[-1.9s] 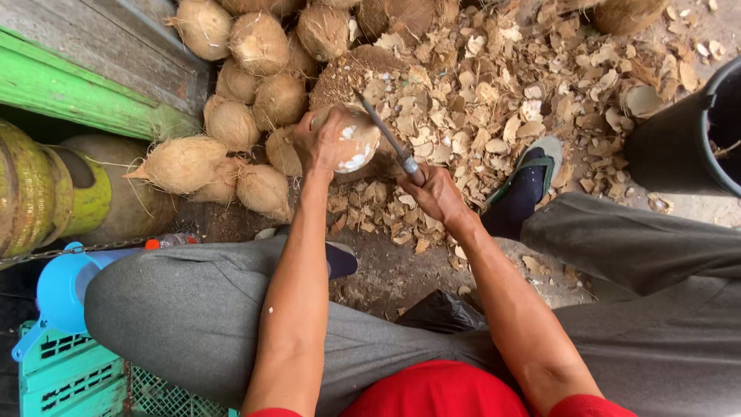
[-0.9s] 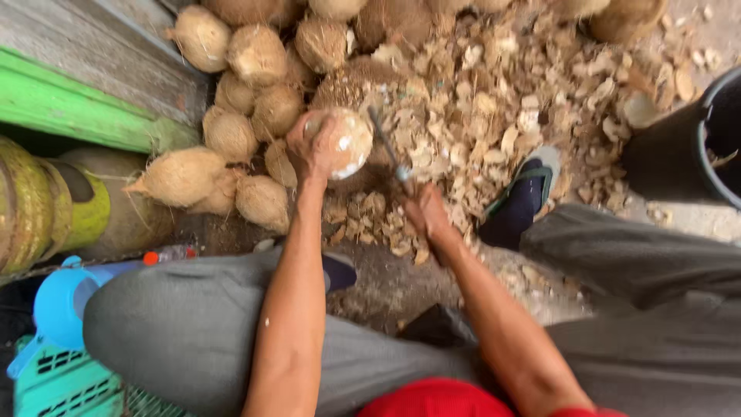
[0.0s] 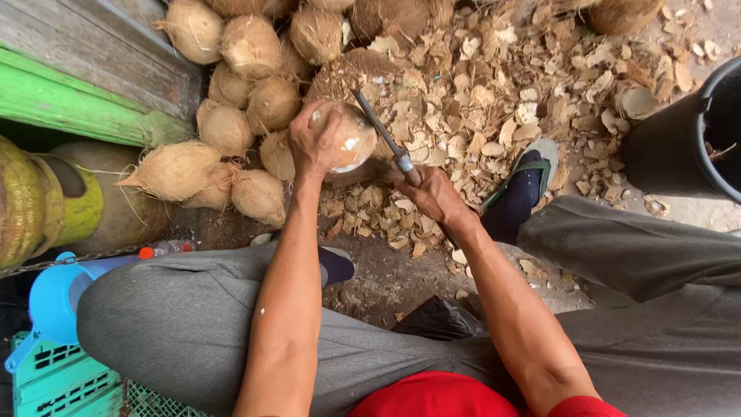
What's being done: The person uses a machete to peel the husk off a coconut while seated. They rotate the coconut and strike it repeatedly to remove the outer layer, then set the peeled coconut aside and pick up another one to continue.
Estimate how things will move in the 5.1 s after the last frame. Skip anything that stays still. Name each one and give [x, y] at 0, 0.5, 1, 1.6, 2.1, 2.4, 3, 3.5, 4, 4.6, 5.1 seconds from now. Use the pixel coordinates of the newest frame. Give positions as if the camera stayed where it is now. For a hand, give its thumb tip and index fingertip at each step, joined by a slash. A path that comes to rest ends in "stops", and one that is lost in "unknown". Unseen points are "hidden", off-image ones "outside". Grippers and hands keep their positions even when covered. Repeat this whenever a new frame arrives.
machete with wooden handle: [405, 164] [407, 164] [429, 152] [393, 169] [398, 153] [388, 173] [392, 177] [387, 174] [393, 175] [403, 156] [390, 173]
peeled coconut with white patches: [343, 137] [330, 136] [336, 155] [339, 139] [342, 124] [345, 134] [344, 138] [341, 138] [345, 141] [340, 138] [336, 149]
left hand: [342, 103]/[335, 96] [319, 120]/[312, 104] [315, 131]/[318, 129] [323, 105]/[318, 104] [322, 105]/[324, 104] [346, 116]/[338, 106] [354, 118]/[323, 96] [313, 104]/[319, 116] [314, 108]/[313, 116] [324, 112]/[308, 125] [320, 130]/[315, 130]
right hand: [401, 179]/[417, 190] [391, 189]/[415, 201] [410, 171]/[423, 186] [384, 180]/[394, 193] [395, 176]/[399, 190] [393, 180]/[391, 182] [387, 182]/[396, 197] [384, 181]/[392, 193] [390, 183]/[392, 185] [395, 182]/[399, 196] [382, 193]/[393, 203]

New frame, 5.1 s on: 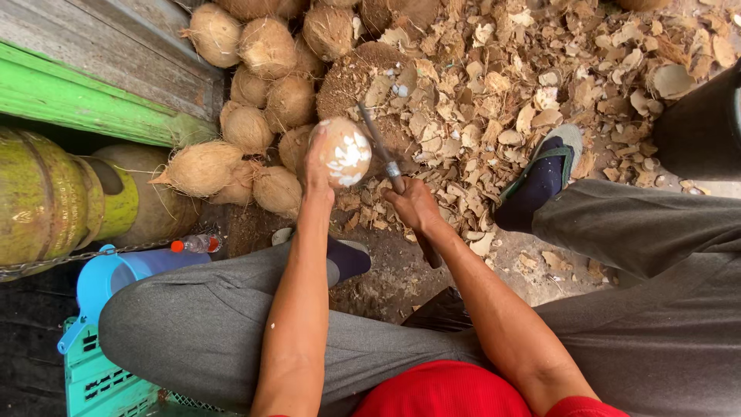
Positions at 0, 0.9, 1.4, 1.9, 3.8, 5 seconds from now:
machete with wooden handle: [394, 173] [410, 167] [417, 188] [401, 180] [414, 182] [470, 63]
peeled coconut with white patches: [340, 152] [270, 110] [87, 372] [236, 392] hidden hidden
dark brown hairy coconut: [257, 6] [257, 6] hidden hidden outside [340, 101]
left hand: [322, 135]/[321, 134] [248, 114]/[230, 72] [37, 351]/[46, 341] [207, 350]/[209, 362] outside [326, 67]/[311, 65]
right hand: [387, 193]/[398, 203] [393, 181]/[399, 189] [398, 200]/[407, 209] [387, 192]/[397, 200] [383, 190]/[390, 201] [450, 97]/[456, 116]

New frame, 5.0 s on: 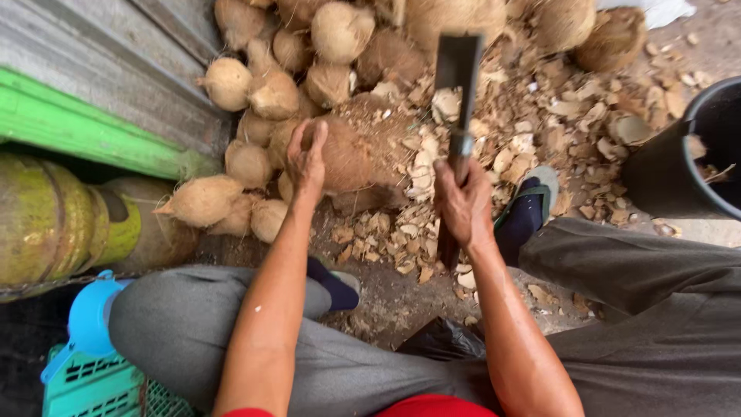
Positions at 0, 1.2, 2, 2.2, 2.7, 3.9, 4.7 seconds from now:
machete with wooden handle: [460, 145] [410, 172] [436, 142] [419, 119] [420, 127] [431, 132] [469, 134]
dark brown hairy coconut: [336, 154] [346, 139] [349, 146] [349, 143] [348, 138] [372, 128] [375, 126]
left hand: [325, 129]/[310, 121] [343, 119]/[328, 98] [337, 124]/[324, 102] [335, 128]/[322, 103] [324, 127]/[313, 103] [381, 106]/[341, 89] [370, 93]/[342, 100]
right hand: [440, 173]/[445, 189] [407, 192]/[406, 200] [424, 159]/[432, 172] [430, 146]/[435, 143] [390, 141]/[382, 131] [457, 164]/[463, 151] [451, 170]/[459, 167]

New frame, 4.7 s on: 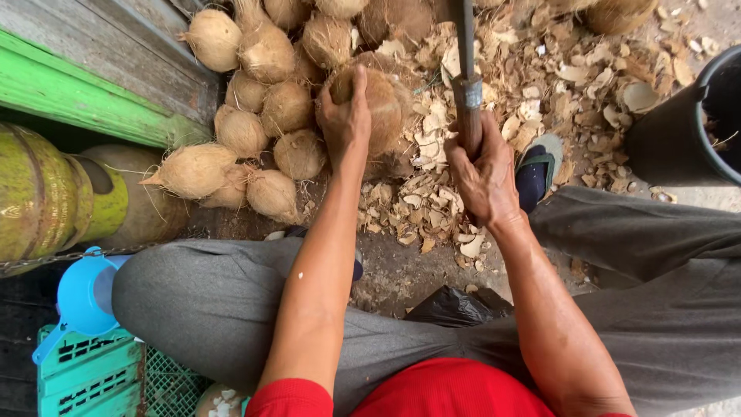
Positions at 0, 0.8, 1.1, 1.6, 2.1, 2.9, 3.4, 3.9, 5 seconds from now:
machete with wooden handle: [468, 93] [484, 98] [439, 130] [468, 75] [451, 88] [453, 133] [453, 133] [453, 133] [457, 119]
dark brown hairy coconut: [365, 110] [370, 111] [377, 97] [356, 94] [356, 105] [351, 136] [349, 133] [369, 128] [355, 132]
left hand: [358, 75]/[330, 87] [379, 61]/[336, 77] [374, 58]/[336, 73] [362, 62]/[319, 66] [353, 72]/[318, 66] [351, 153]/[323, 86] [368, 127]/[338, 91] [384, 144]/[362, 75] [361, 111]/[308, 109]
right hand: [446, 143]/[453, 140] [445, 141]/[445, 155] [422, 163]/[418, 172] [425, 135]/[428, 146] [425, 130]/[432, 147] [390, 104]/[406, 67] [403, 80]/[413, 84] [641, 9]/[661, 19] [458, 135]/[461, 133]

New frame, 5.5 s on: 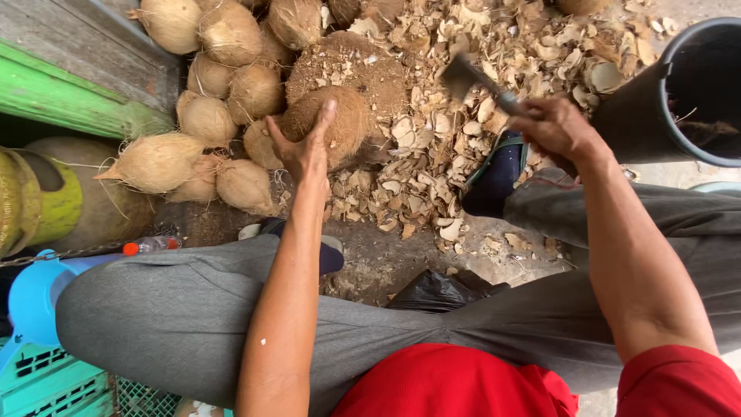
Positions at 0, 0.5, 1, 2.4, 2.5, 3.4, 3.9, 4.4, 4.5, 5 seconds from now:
machete with wooden handle: [509, 104] [507, 117] [538, 60] [443, 110] [452, 108] [424, 130] [430, 144] [445, 145] [454, 151] [408, 157]
dark brown hairy coconut: [326, 125] [332, 123] [355, 103] [357, 89] [356, 99] [357, 93] [352, 115] [357, 109] stops
left hand: [329, 104]/[274, 108] [345, 101]/[277, 111] [377, 127]/[315, 63] [339, 40]/[346, 67] [340, 38]/[346, 63] [350, 74]/[326, 66] [330, 77]/[329, 84] [325, 75]/[329, 80] [326, 76]/[332, 83] [329, 74]/[325, 77]
right hand: [518, 127]/[522, 118] [515, 130]/[519, 123] [503, 101]/[503, 97] [409, 135]/[421, 155] [415, 133]/[426, 155] [411, 169]/[407, 173] [408, 154]/[418, 173] [419, 163]/[430, 184] [425, 160]/[432, 182] [407, 161]/[416, 177]

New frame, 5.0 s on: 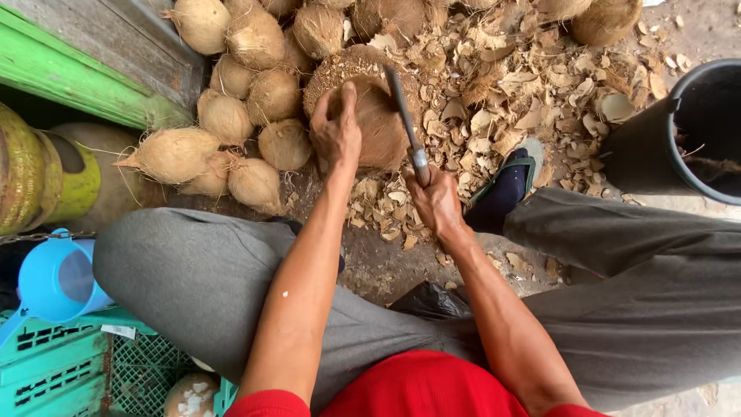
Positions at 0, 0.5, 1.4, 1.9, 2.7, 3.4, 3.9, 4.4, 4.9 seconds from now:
machete with wooden handle: [419, 159] [421, 156] [413, 164] [431, 170] [419, 162] [416, 180] [449, 125] [430, 147] [397, 144]
dark brown hairy coconut: [364, 120] [363, 125] [352, 121] [353, 130] [363, 119] [349, 141] [339, 126] [339, 133] [339, 134]
left hand: [343, 86]/[339, 89] [343, 83]/[340, 88] [329, 87]/[327, 92] [325, 80]/[320, 83] [342, 85]/[337, 97] [333, 110]/[321, 106] [322, 90]/[321, 90] [322, 94]/[322, 100] [326, 97]/[328, 99]
right hand: [411, 172]/[419, 188] [408, 176]/[426, 195] [409, 180]/[419, 196] [410, 171]/[422, 186] [404, 180]/[415, 198] [398, 189]/[412, 208] [412, 155]/[422, 183] [394, 161]/[396, 178] [381, 162]/[393, 178]

